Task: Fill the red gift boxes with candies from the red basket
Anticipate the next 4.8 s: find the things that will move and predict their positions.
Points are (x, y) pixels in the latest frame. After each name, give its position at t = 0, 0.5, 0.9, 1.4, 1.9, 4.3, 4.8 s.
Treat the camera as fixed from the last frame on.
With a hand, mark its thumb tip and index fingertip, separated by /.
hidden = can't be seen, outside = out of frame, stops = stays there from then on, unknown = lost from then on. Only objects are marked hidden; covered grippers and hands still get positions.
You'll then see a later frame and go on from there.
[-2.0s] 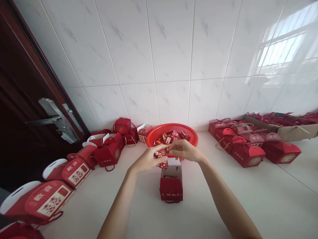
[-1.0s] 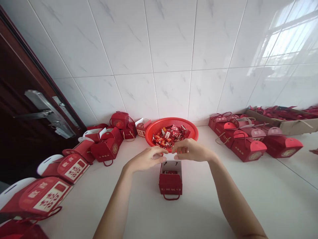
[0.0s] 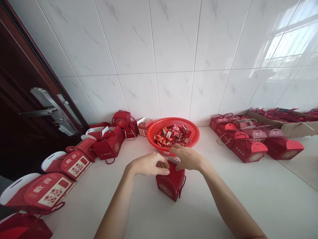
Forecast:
red gift box with cord handles: (171, 181) (170, 181) (169, 181) (170, 175) (172, 175) (292, 159) (273, 149)
left hand: (168, 173)/(168, 174) (167, 176)/(165, 167) (172, 176)/(170, 169) (172, 169)/(166, 164) (171, 168)/(169, 165) outside outside
right hand: (178, 170)/(170, 157) (180, 174)/(174, 173) (179, 170)/(177, 167) (180, 173)/(186, 177) (176, 169)/(176, 167) (292, 140)/(288, 139) (270, 131)/(266, 131)

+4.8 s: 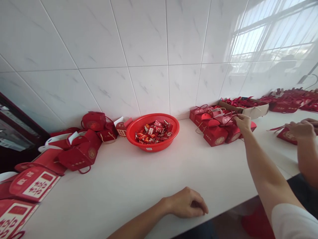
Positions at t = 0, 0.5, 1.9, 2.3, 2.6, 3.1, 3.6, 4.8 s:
red gift box with cord handles: hidden hidden hidden outside (137, 175) (149, 168) (150, 172) (156, 179)

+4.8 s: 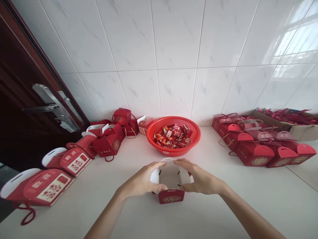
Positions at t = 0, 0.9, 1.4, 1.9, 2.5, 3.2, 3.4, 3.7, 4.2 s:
red gift box with cord handles: (170, 185) (172, 173) stops
bunch of red candy packets: hidden hidden hidden (177, 136) (177, 127) (184, 124) (184, 123) (184, 124) (181, 128)
left hand: (167, 188)/(166, 163) (170, 171)/(172, 152) (165, 136)/(168, 135) (167, 137)/(169, 132) (168, 137)/(169, 137) (165, 134)/(170, 133) (166, 131)/(170, 128) (166, 130)/(169, 127) (167, 128)/(170, 123)
right hand: (183, 188)/(171, 162) (181, 166)/(175, 157) (179, 132)/(178, 127) (176, 145)/(173, 137) (174, 125)/(176, 128) (183, 122)/(183, 124) (184, 121)/(183, 124) (182, 121)/(182, 124) (178, 127)/(180, 128)

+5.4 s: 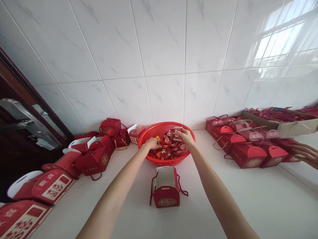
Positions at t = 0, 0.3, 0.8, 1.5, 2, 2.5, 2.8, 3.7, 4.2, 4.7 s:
bunch of red candy packets: (177, 133) (179, 133) (179, 133) (180, 132) (180, 132) (179, 132) (177, 133) (184, 132) stops
left hand: (161, 148)/(159, 148) (160, 150)/(158, 149) (160, 151)/(165, 138) (165, 146)/(168, 144) (168, 136)/(169, 134) (171, 130)/(166, 136) (173, 133)/(168, 139) (175, 159)/(184, 161) (162, 144)/(166, 143) (162, 140)/(168, 137)
right hand: (174, 132)/(174, 133) (176, 130)/(176, 131) (177, 130)/(177, 130) (177, 129)/(178, 130) (178, 129)/(179, 129) (176, 129)/(177, 130) (175, 130)/(176, 130) (183, 128)/(183, 128) stops

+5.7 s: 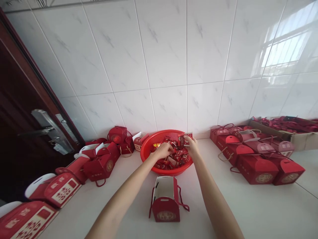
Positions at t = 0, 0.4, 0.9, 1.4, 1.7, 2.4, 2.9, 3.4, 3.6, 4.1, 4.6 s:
bunch of red candy packets: (185, 140) (183, 143) (173, 158) (166, 177) (165, 182) (165, 181) (167, 191) hidden hidden hidden hidden
small orange-red wrapped candy: (172, 150) (166, 164) hidden hidden hidden hidden hidden hidden hidden hidden hidden
left hand: (172, 151)/(175, 153) (166, 169)/(169, 159) (160, 185)/(163, 183) (153, 190)/(162, 181) (152, 189)/(162, 180) (153, 188)/(162, 181) (153, 187)/(164, 178) (163, 185)/(167, 179) (166, 188)/(167, 186) (171, 193)/(175, 174) (170, 195)/(176, 182)
right hand: (183, 136)/(184, 136) (180, 140)/(179, 140) (166, 163)/(165, 156) (160, 185)/(161, 185) (160, 184)/(159, 184) (164, 179)/(160, 180) (168, 175)/(162, 175) (172, 203)/(171, 208) (172, 208)/(171, 214) (173, 207)/(169, 200) (174, 205)/(171, 203)

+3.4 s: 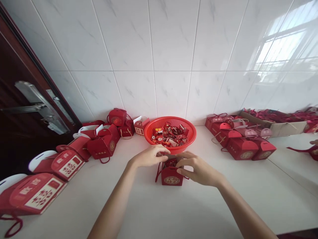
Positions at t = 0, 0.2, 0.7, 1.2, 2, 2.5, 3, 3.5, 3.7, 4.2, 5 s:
red gift box with cord handles: (172, 171) (172, 172) (172, 173) (172, 173) (172, 174) (176, 175) (178, 174) (174, 171) (175, 171) (175, 168) (185, 168)
left hand: (168, 158)/(170, 155) (171, 161)/(171, 159) (175, 164)/(177, 151) (174, 166)/(178, 157) (169, 163)/(172, 159) (169, 163)/(168, 154) (172, 169)/(173, 164) (168, 165)/(168, 158) (162, 160)/(163, 156) (157, 153)/(161, 146) (181, 160)/(180, 147)
right hand: (178, 170)/(176, 173) (178, 173)/(177, 178) (178, 173)/(175, 168) (179, 171)/(176, 170) (177, 173)/(176, 172) (179, 171)/(177, 164) (187, 161)/(182, 155) (189, 158)/(190, 162) (193, 157)/(191, 156) (189, 152)/(189, 154) (185, 149)/(190, 152)

